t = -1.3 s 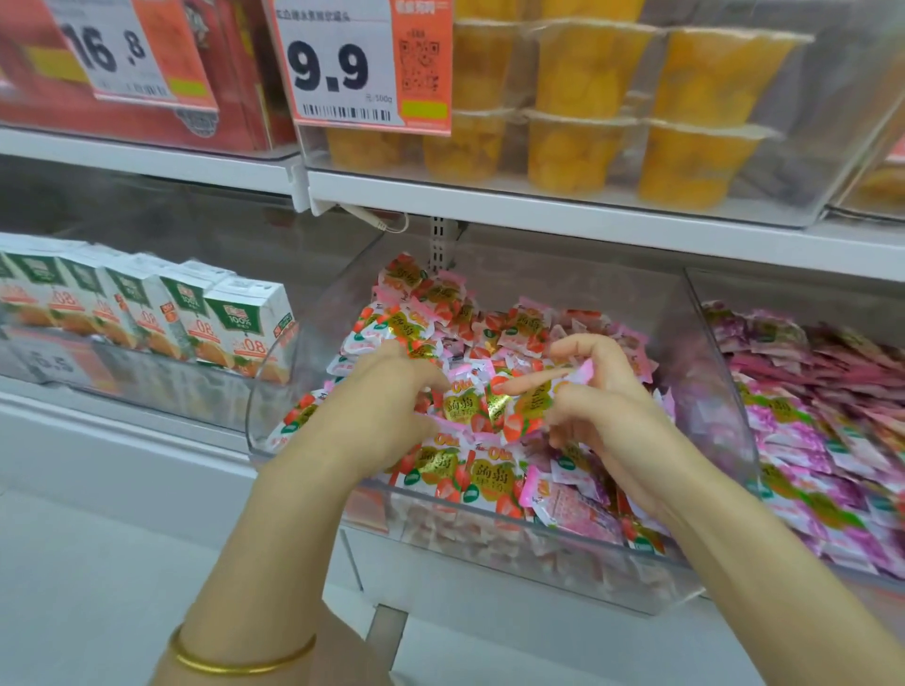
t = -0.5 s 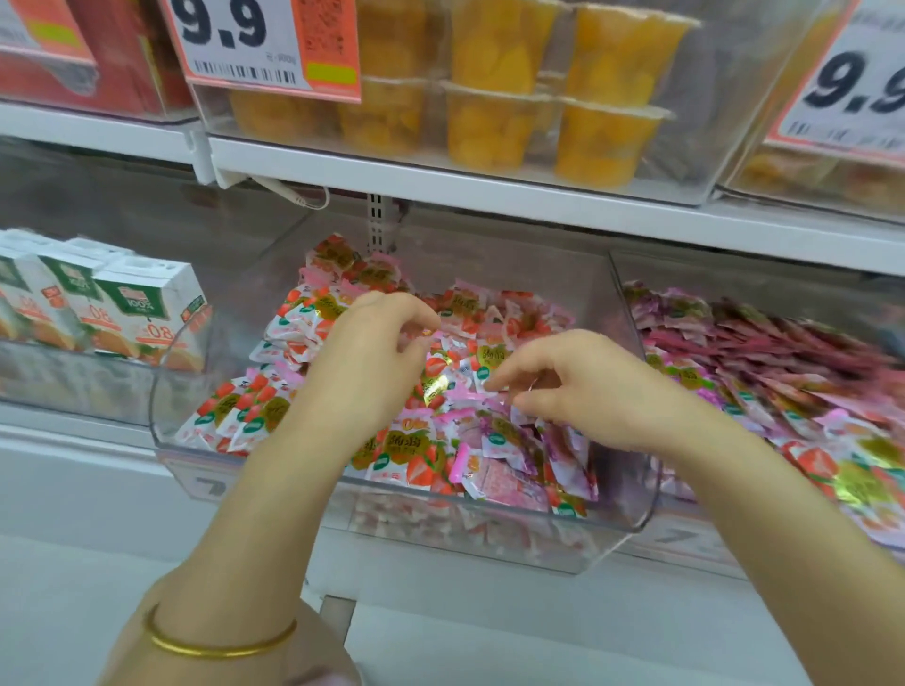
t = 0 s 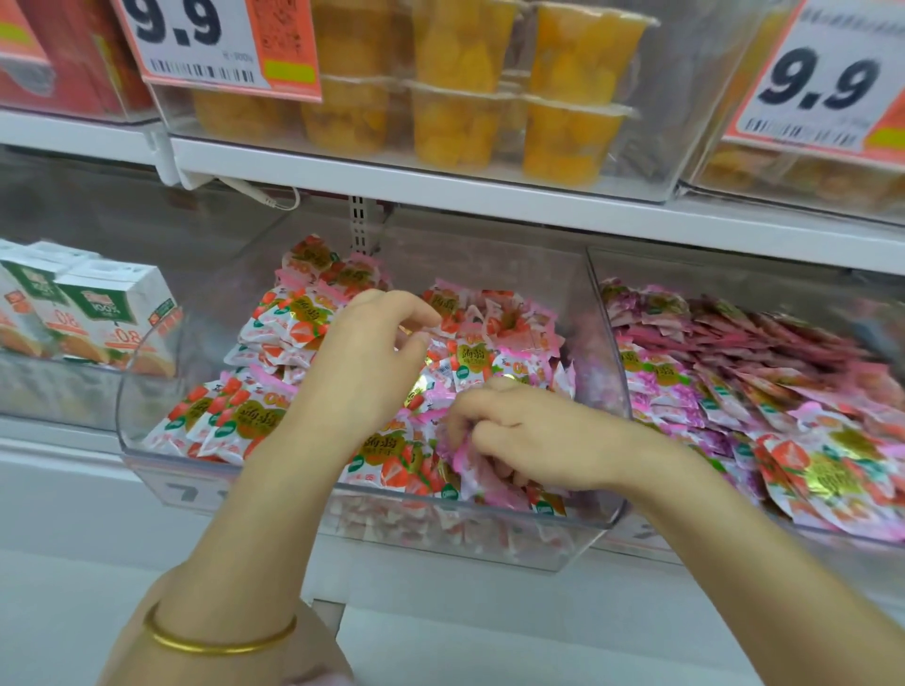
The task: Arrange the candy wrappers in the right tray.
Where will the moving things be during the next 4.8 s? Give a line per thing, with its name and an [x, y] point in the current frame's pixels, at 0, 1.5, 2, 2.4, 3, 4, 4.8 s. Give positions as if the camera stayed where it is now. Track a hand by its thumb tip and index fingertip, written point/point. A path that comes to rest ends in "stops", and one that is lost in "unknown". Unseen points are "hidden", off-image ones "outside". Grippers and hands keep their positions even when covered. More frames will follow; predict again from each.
purple grape jelly packet: hidden hidden [480, 296] [504, 299] [734, 347] [711, 450] [746, 467]
purple grape jelly packet: [484, 474] [510, 345] [542, 276] [584, 306] [781, 379] [752, 462] [797, 479]
left hand: [421, 323]/[443, 311] [457, 330]/[461, 342] [473, 289]/[459, 280] [480, 324]/[486, 288] [661, 354]/[663, 277] [657, 354]/[700, 317] [767, 365]/[795, 348]
right hand: [454, 437]/[447, 455] [497, 378]/[512, 405] [493, 325]/[471, 290] [557, 314]/[580, 223] [742, 349]/[765, 315] [702, 426]/[696, 391] [893, 420]/[868, 399]

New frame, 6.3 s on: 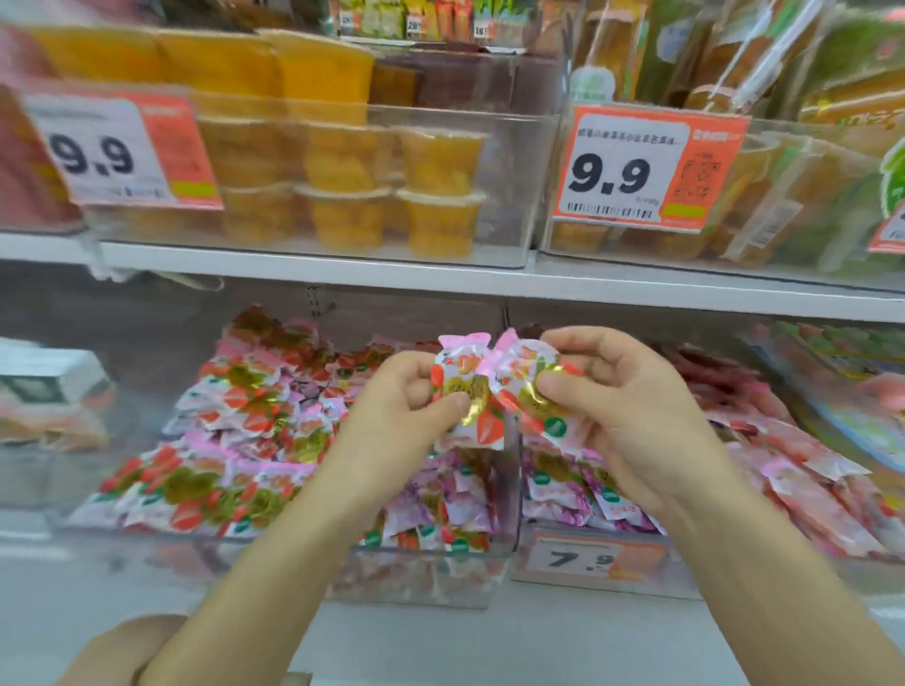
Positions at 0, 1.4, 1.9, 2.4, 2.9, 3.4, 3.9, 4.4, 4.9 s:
red strawberry jelly packet: [465, 392] [325, 422] stops
red strawberry jelly packet: [530, 389] [371, 424] [330, 431] stops
purple grape jelly packet: hidden hidden hidden hidden hidden hidden hidden [412, 401] [458, 393]
purple grape jelly packet: hidden hidden hidden hidden hidden hidden [452, 471] [435, 411] [492, 403]
left hand: [466, 394]/[464, 381] [266, 370]/[275, 344] [325, 369]/[333, 344] [346, 373]/[357, 347] [340, 374]/[349, 350] [342, 374]/[354, 350] [351, 379]/[360, 356] [432, 416]/[443, 401] [474, 428]/[463, 365]
right hand: [531, 379]/[540, 347] [350, 415]/[363, 398] [445, 396]/[416, 373] [452, 416]/[428, 385] [419, 474]/[422, 397] [470, 494]/[416, 428] [436, 462]/[438, 427] [425, 387]/[436, 379] [481, 388]/[482, 379]

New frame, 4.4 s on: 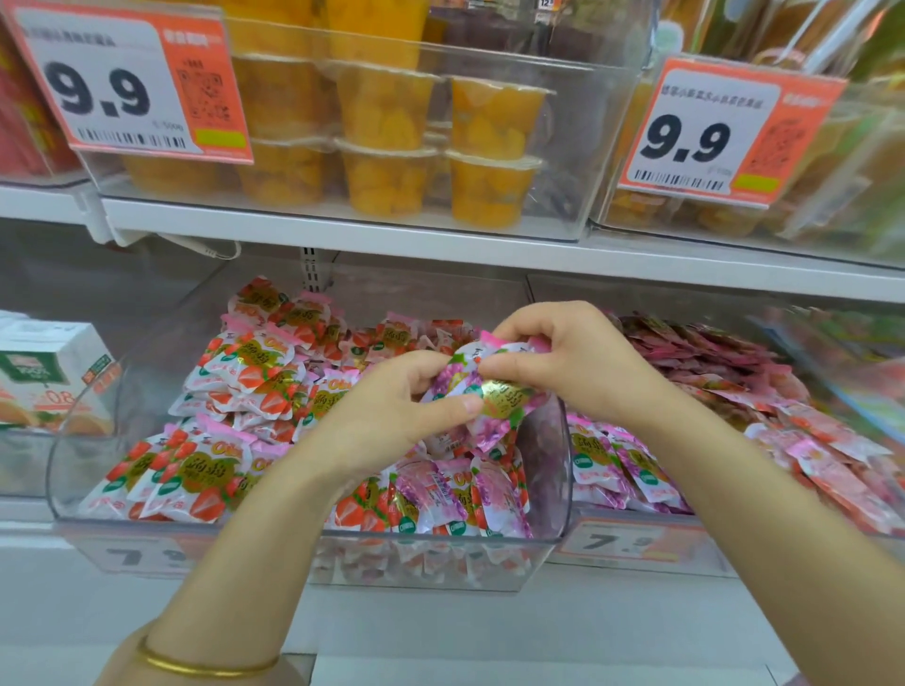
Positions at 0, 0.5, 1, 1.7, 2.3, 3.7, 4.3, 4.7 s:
purple grape jelly packet: [455, 382] [509, 374] [700, 378] [639, 395] [639, 395] [639, 395] hidden hidden
purple grape jelly packet: [501, 393] [573, 385] [761, 385] [690, 381] [710, 371] [713, 398] hidden hidden
pair of strawberry jelly packets: hidden hidden hidden hidden hidden hidden [753, 368] [637, 382]
left hand: [479, 398]/[489, 382] [528, 411]/[515, 344] [593, 367]/[599, 323] [589, 376]/[603, 336] [592, 376]/[607, 335] [638, 382]/[650, 365] [688, 380]/[684, 320] [609, 387]/[608, 355]
right hand: [471, 367]/[481, 358] [541, 368]/[538, 359] [732, 365]/[732, 368] [673, 347]/[682, 339] [712, 345]/[709, 336] [722, 379]/[708, 374] [719, 361]/[723, 341] [622, 371]/[609, 347]

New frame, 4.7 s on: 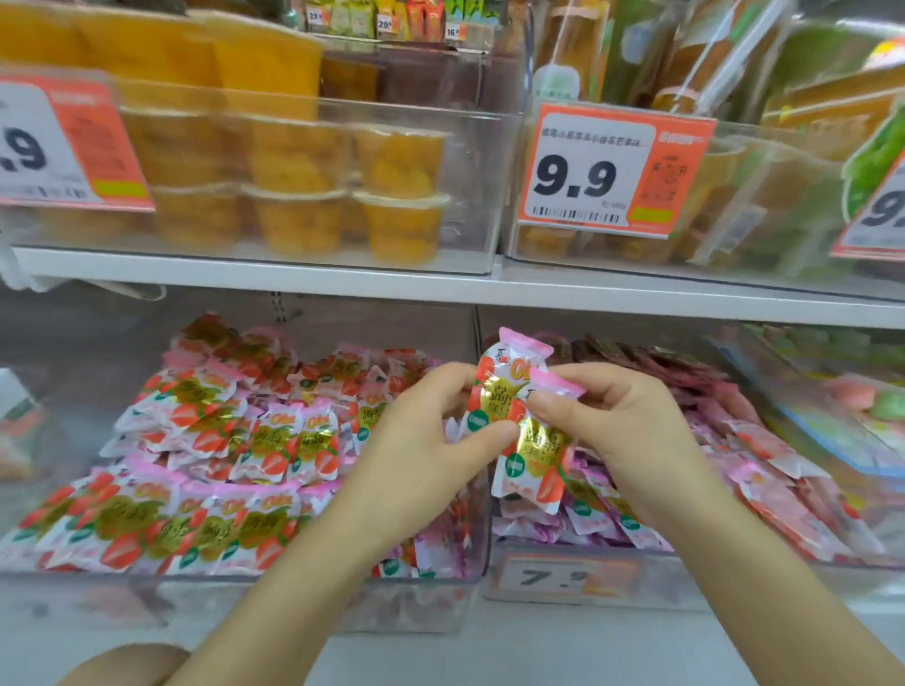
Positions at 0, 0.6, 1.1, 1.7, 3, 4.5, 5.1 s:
pair of strawberry jelly packets: [520, 417] [304, 429] [315, 368] [309, 377] hidden hidden hidden
purple grape jelly packet: hidden hidden [372, 533] [372, 533] [372, 533] [416, 379] [628, 402]
peach jelly packet: hidden hidden hidden hidden [402, 522] [489, 403] [660, 411]
left hand: [517, 420]/[516, 387] [326, 434]/[324, 408] [245, 392]/[242, 366] [267, 394]/[272, 367] [321, 403]/[333, 374] [445, 373]/[452, 359] [512, 395]/[523, 363]
right hand: [526, 403]/[519, 378] [322, 400]/[324, 399] [338, 333]/[343, 348] [374, 353]/[339, 326] [399, 480]/[398, 472] [492, 384]/[491, 373] [648, 386]/[649, 372]

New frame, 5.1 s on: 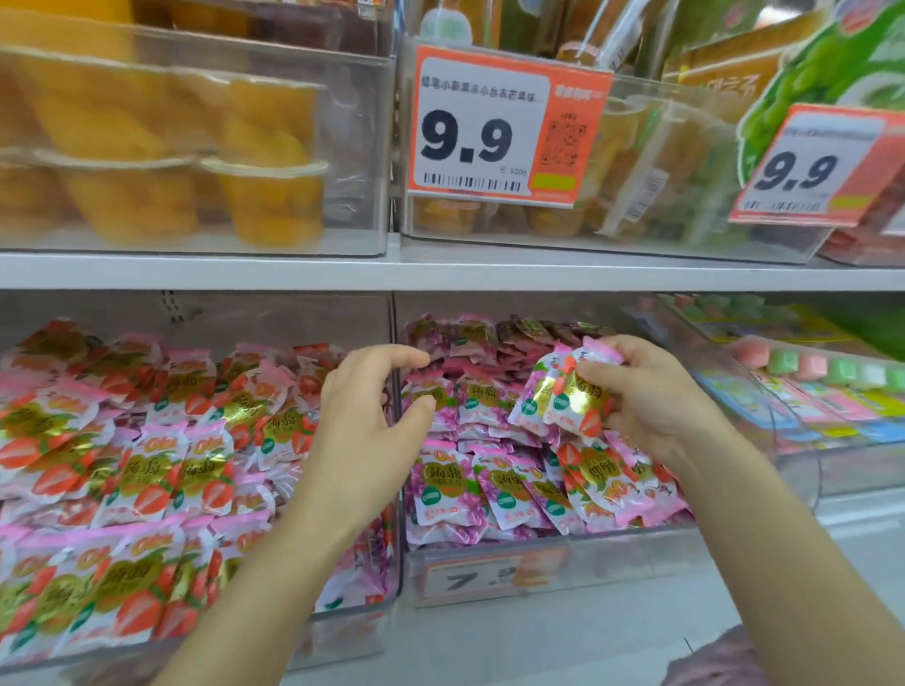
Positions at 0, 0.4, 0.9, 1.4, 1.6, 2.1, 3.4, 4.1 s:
purple grape jelly packet: [543, 389] [490, 381] [490, 381] [490, 381] [490, 381] hidden hidden hidden
peach jelly packet: [584, 389] [516, 378] [524, 399] hidden hidden hidden hidden hidden
purple grape jelly packet: [332, 561] [332, 561] [332, 561] [332, 561] [332, 561] [332, 561] [279, 427] [165, 407]
left hand: [428, 389]/[437, 353] [422, 393]/[444, 362] [421, 397]/[444, 365] [423, 398]/[449, 367] [421, 394]/[443, 364] [226, 413]/[243, 381] [269, 415]/[292, 414] [184, 390]/[175, 405]
right hand: [571, 365]/[572, 350] [506, 351]/[510, 334] [510, 375]/[520, 352] [482, 417]/[467, 386] [483, 414]/[464, 381] [335, 463]/[299, 445] [308, 394]/[281, 390] [347, 523]/[319, 523]

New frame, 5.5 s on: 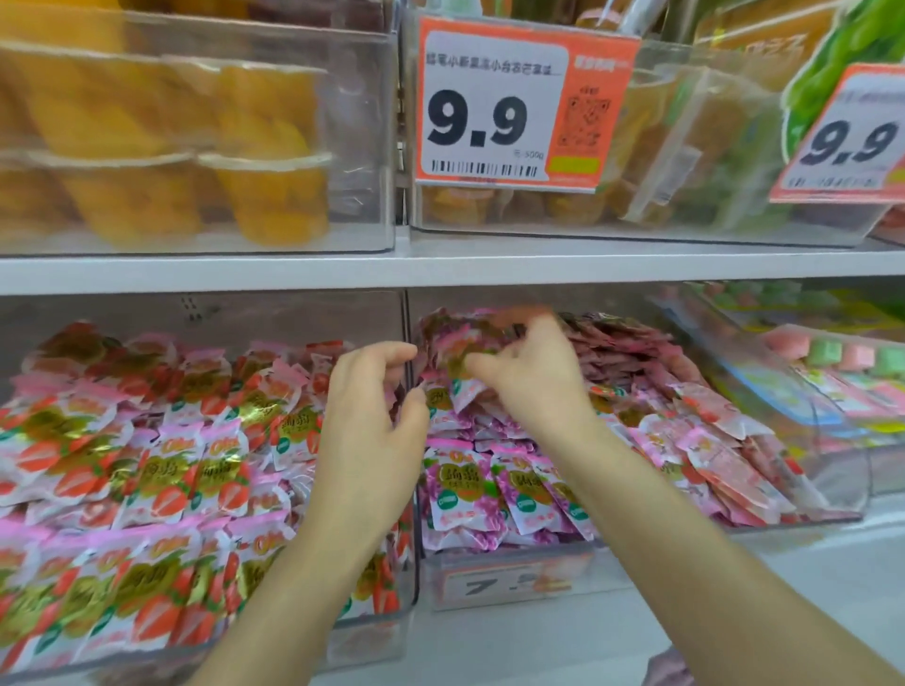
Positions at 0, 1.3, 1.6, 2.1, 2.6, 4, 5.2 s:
pink and white peach jelly packet: hidden hidden hidden [353, 421] [363, 531] [566, 404] [571, 402]
left hand: [413, 380]/[422, 339] [361, 456]/[395, 402] [352, 451]/[384, 414] [341, 407]/[346, 384] [356, 501]/[370, 476] [572, 440]/[564, 405] [554, 414]/[560, 383]
right hand: [471, 356]/[491, 332] [429, 373]/[403, 363] [425, 379]/[404, 365] [429, 378]/[407, 366] [428, 383]/[403, 370] [674, 412]/[656, 392] [633, 377]/[614, 370]

